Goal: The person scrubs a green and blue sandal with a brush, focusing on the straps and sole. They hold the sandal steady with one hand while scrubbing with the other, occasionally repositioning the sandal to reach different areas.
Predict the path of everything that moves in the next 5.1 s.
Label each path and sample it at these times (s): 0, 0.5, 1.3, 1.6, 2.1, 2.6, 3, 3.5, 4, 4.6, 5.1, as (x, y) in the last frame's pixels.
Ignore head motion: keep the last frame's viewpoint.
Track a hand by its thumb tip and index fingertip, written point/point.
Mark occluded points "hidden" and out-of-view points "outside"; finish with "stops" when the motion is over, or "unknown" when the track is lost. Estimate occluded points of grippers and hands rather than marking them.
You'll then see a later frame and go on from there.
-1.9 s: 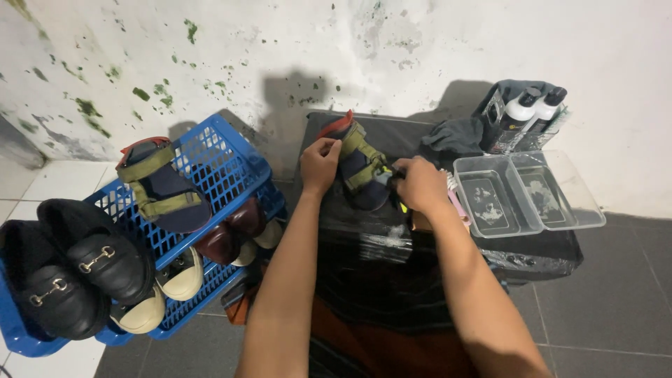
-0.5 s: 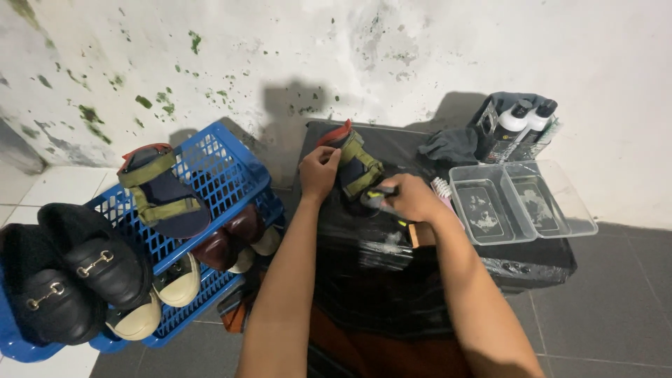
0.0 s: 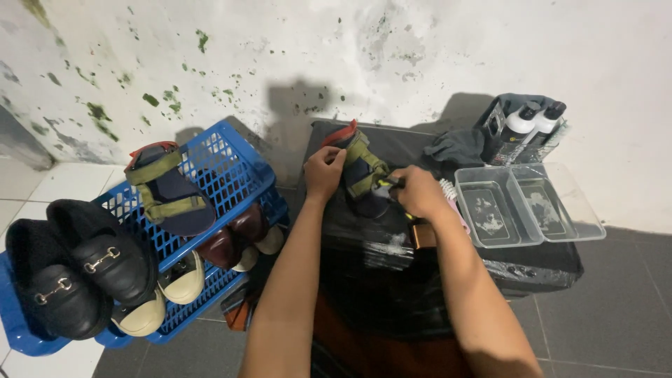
black and yellow scrub brush: (392, 191) (387, 196) (391, 197) (391, 193) (391, 196) (390, 196) (392, 192) (390, 198) (391, 196) (387, 203) (382, 208)
right hand: (394, 194)/(390, 187) (387, 198)/(381, 193) (395, 199)/(387, 192) (394, 199)/(389, 190) (395, 199)/(390, 188) (396, 196)/(391, 186) (397, 194)/(391, 188) (393, 198)/(388, 189) (392, 203)/(390, 187) (387, 207)/(387, 196) (381, 212)/(377, 202)

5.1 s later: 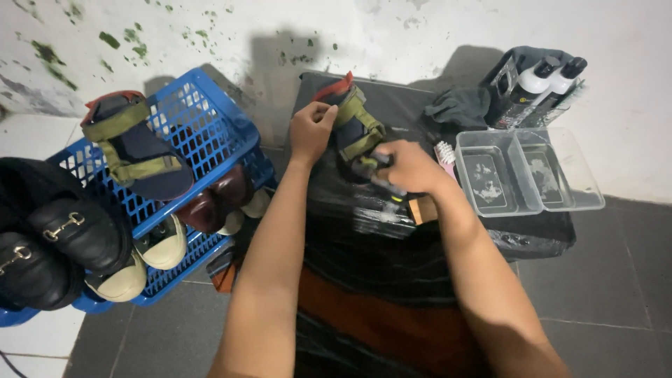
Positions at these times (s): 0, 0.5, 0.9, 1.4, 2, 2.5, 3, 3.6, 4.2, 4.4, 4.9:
black and yellow scrub brush: (376, 171) (384, 155) (376, 169) (381, 155) (381, 158) (391, 126) (381, 151) (376, 161) (378, 164) (374, 163) (380, 156)
left hand: (334, 107)/(334, 110) (335, 106)/(334, 109) (335, 105)/(335, 109) (338, 107)/(334, 108) (340, 106)/(334, 108) (344, 108)/(336, 108) stops
right hand: (375, 175)/(371, 164) (388, 160)/(386, 151) (379, 171)/(376, 163) (383, 158)/(383, 154) (389, 162)/(379, 150) (398, 135)/(395, 118) (382, 166)/(374, 156) (380, 161)/(363, 151) (379, 162)/(366, 154) (378, 162)/(362, 153) (389, 157)/(378, 151)

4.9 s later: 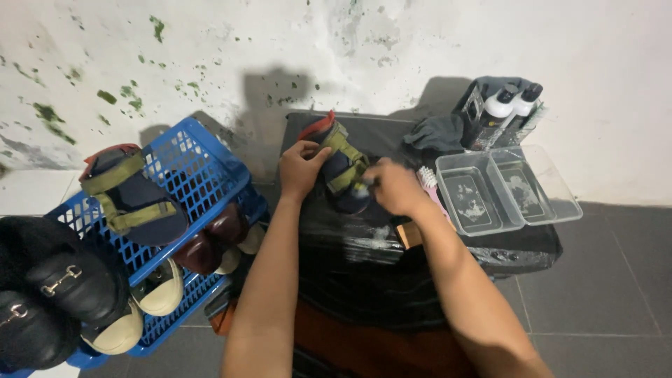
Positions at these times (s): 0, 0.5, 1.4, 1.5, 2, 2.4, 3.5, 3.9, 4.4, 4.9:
black and yellow scrub brush: (366, 188) (366, 187) (366, 188) (369, 177) (365, 190) (357, 198) (370, 182) (369, 182) (361, 197) (365, 191)
right hand: (375, 188)/(364, 183) (375, 186)/(365, 181) (370, 188)/(363, 181) (377, 182)/(367, 178) (368, 190)/(357, 185) (358, 207)/(345, 194) (380, 191)/(371, 179) (376, 191)/(368, 177) (370, 206)/(356, 192) (371, 196)/(357, 187)

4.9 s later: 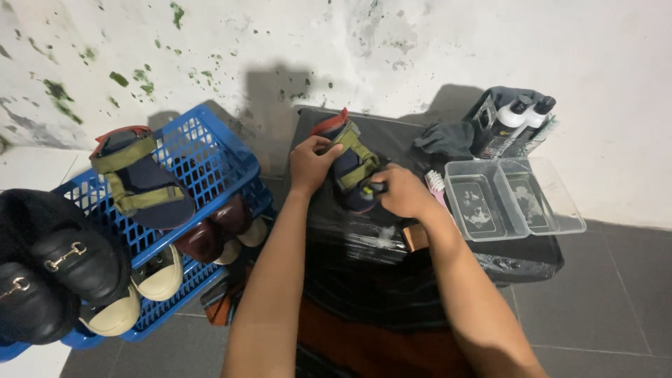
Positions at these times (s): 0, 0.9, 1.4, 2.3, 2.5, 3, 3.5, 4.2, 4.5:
right hand: (379, 196)/(366, 186) (383, 195)/(375, 184) (382, 194)/(375, 182) (378, 197)/(372, 184) (378, 198)/(369, 183) (386, 193)/(377, 177) (378, 201)/(368, 189) (386, 193)/(378, 179) (382, 197)/(376, 187)

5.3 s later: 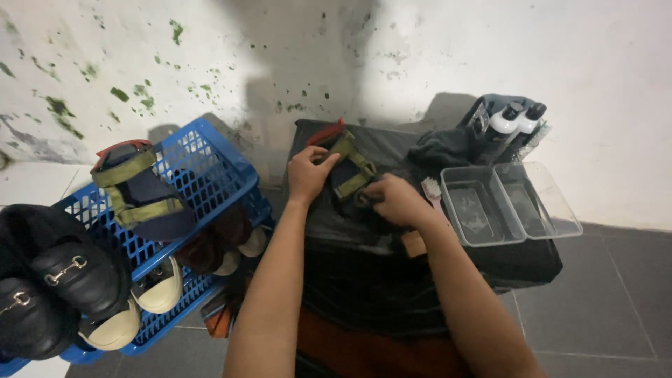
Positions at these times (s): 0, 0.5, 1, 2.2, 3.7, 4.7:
right hand: (376, 207)/(367, 195) (381, 197)/(376, 180) (377, 200)/(370, 184) (368, 209)/(360, 201) (375, 206)/(364, 193) (375, 201)/(369, 188)

